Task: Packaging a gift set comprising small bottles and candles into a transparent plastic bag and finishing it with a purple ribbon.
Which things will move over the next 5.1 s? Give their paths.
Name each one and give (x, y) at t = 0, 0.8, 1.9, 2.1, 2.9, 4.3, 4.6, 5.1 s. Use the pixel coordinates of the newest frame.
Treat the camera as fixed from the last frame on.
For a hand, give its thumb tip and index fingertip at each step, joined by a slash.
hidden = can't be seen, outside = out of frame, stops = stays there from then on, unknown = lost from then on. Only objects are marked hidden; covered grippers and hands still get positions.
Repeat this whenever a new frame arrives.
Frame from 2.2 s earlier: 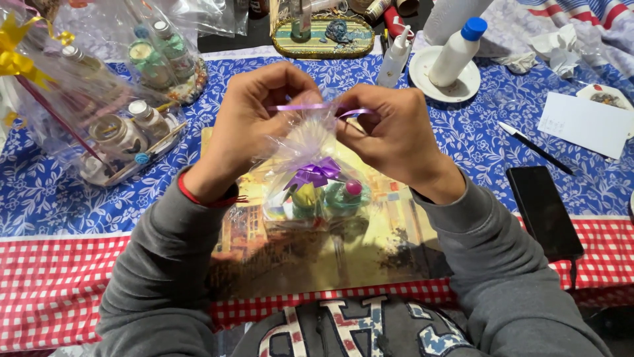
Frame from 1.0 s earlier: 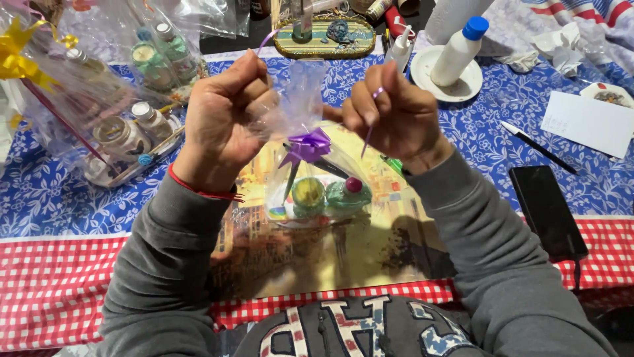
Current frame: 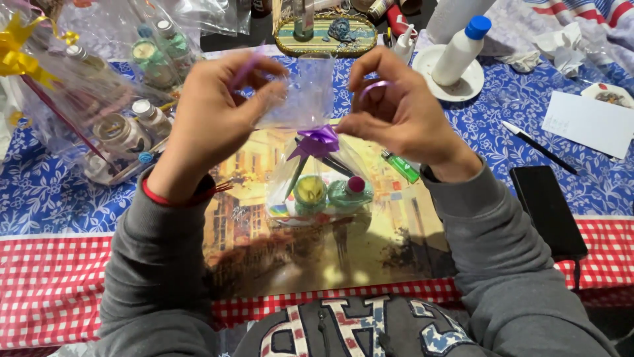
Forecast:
clear plastic gift bag with bottles and candle: (317, 175) (317, 179) (316, 188) (316, 188) (316, 180) stops
purple ribbon bow: (318, 140) (314, 155) (319, 183) (321, 184) (316, 160) (314, 168) stops
left hand: (279, 87)/(282, 80) (304, 99)/(320, 110) (325, 136)/(333, 146) (334, 148)/(340, 155) (321, 115)/(327, 121) (329, 130)/(323, 120) (323, 128)/(319, 121) (305, 116)/(314, 105)
right hand: (353, 119)/(361, 98) (349, 159)/(343, 155) (330, 118)/(319, 90) (330, 126)/(323, 115) (335, 121)/(332, 108) (331, 125)/(332, 108) (336, 122)/(336, 114) (338, 114)/(342, 108)

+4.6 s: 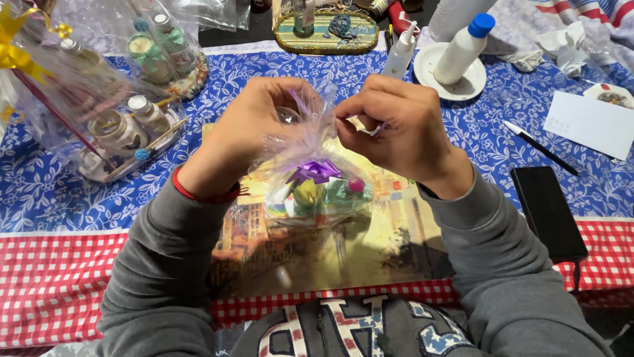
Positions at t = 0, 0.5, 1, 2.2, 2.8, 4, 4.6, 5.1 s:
left hand: (325, 129)/(320, 122) (307, 116)/(316, 106) (322, 114)/(326, 124) (328, 126)/(319, 118) (315, 126)/(307, 110) (313, 142)/(327, 136) (260, 146)/(260, 129) (200, 162)/(212, 162)
right hand: (337, 123)/(338, 115) (339, 115)/(344, 109) (337, 123)/(342, 108) (332, 116)/(343, 110) (331, 120)/(345, 114) (332, 130)/(343, 123) (352, 129)/(357, 122) (374, 141)/(368, 131)

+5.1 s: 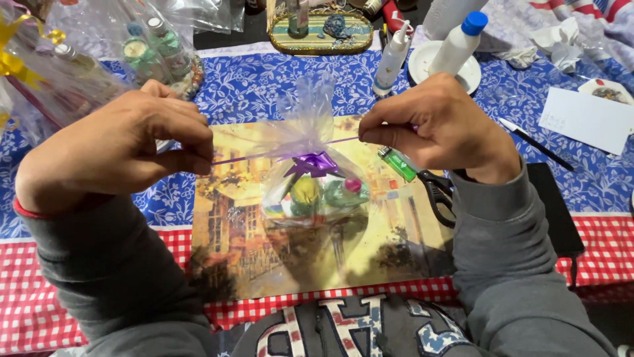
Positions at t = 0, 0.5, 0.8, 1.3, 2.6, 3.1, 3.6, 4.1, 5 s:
purple ribbon bow: (312, 163) (314, 164) (302, 167) (314, 165) (303, 154) (289, 149) (311, 151) (316, 146) (308, 144)
left hand: (196, 165)/(208, 164) (182, 170)/(194, 168) (186, 184)/(196, 174) (316, 186)/(316, 132) (306, 106)/(306, 112) (306, 112)/(297, 128) (315, 151)/(308, 123) (316, 129)/(305, 126) (301, 121)/(305, 119)
right hand: (371, 140)/(364, 130) (373, 141)/(366, 133) (375, 139)/(368, 130) (374, 191)/(371, 177) (319, 143)/(313, 134) (307, 148)/(302, 140) (339, 169)/(339, 166) (320, 199)/(321, 198) (324, 137)/(324, 123)

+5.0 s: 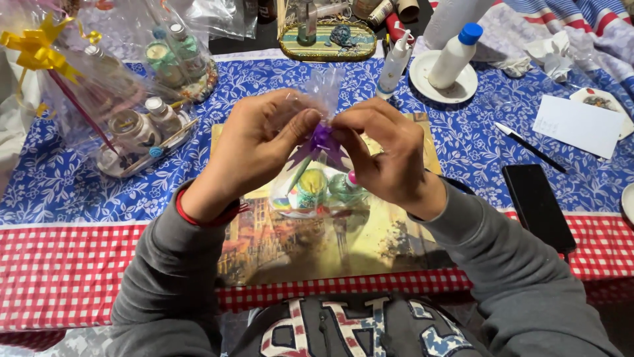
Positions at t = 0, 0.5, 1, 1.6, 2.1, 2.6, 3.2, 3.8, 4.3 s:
purple ribbon bow: (321, 139) (314, 134) (300, 136) (323, 141) (322, 132) (321, 132) (320, 125) stops
black-handled scissors: (436, 178) (436, 178) (436, 178) (436, 178) (436, 178) (423, 171) (443, 175) (423, 176) (432, 165)
left hand: (316, 115)/(319, 114) (317, 105)/(317, 118) (313, 94)/(306, 115) (330, 165)/(329, 118) (328, 130)/(321, 105) (326, 134)/(326, 120) (328, 121)/(332, 113) stops
right hand: (337, 132)/(338, 118) (310, 160)/(309, 128) (327, 141)/(310, 134) (355, 162)/(349, 143) (364, 261)/(356, 262) (416, 183)/(417, 164) (446, 157)/(429, 118) (432, 190)/(414, 138) (436, 186)/(418, 133)

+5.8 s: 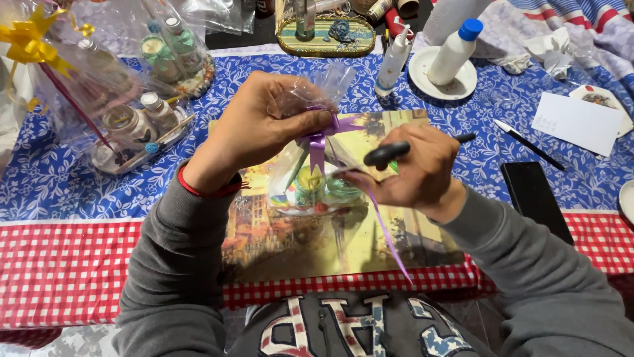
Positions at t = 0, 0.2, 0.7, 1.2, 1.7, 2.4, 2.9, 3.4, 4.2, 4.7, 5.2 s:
purple ribbon bow: (322, 126) (323, 129) (320, 118) (316, 131) (311, 131) (313, 142) (318, 128) (319, 130) (311, 135) (311, 133) (315, 144)
black-handled scissors: (384, 162) (386, 196) (400, 273) (439, 173) (367, 185) (337, 172) (333, 187) (337, 274) (392, 174) (339, 169) (332, 167)
left hand: (326, 116)/(331, 113) (328, 118)/(332, 113) (324, 114)/(328, 107) (300, 154)/(308, 104) (270, 175)/(274, 177) (268, 125)/(243, 103) (317, 129)/(322, 119) (320, 127)/(319, 127) (302, 176)/(279, 152) (313, 213)/(311, 208) (306, 152)/(286, 126)
right hand: (340, 177)/(381, 161) (342, 215)/(385, 198) (375, 295)/(404, 272) (399, 193)/(430, 178) (328, 200)/(358, 173) (305, 176)/(334, 158) (314, 195)/(343, 178) (327, 279)/(352, 264) (355, 189)/(385, 172) (308, 174)/(350, 158) (302, 178)/(339, 154)

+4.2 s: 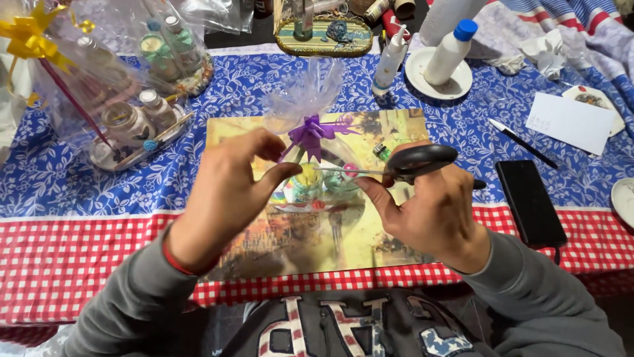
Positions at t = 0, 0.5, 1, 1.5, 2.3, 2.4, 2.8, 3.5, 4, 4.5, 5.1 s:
purple ribbon bow: (312, 132) (312, 130) (316, 140) (318, 125) (311, 131) (311, 131) (311, 131) (311, 131) (307, 129) (301, 125) (302, 131)
black-handled scissors: (394, 172) (340, 166) (333, 164) (324, 232) (423, 181) (425, 181) (429, 187) stops
left hand: (302, 174)/(278, 149) (313, 210)/(312, 206) (306, 149)/(285, 123) (311, 118)/(310, 112) (295, 151)/(279, 100) (302, 149)/(282, 94) (293, 114)/(288, 97) (298, 113)/(286, 105) (318, 139)/(320, 128) (313, 134)/(310, 128) (294, 128)/(299, 91)
right hand: (355, 187)/(386, 169) (308, 171)/(351, 155) (302, 176)/(340, 151) (318, 239)/(346, 224) (410, 174)/(428, 162) (403, 161)/(419, 149) (331, 112)/(332, 74) (337, 89)/(314, 61) (304, 82)/(315, 78) (285, 98)/(289, 90) (329, 66)/(328, 55)

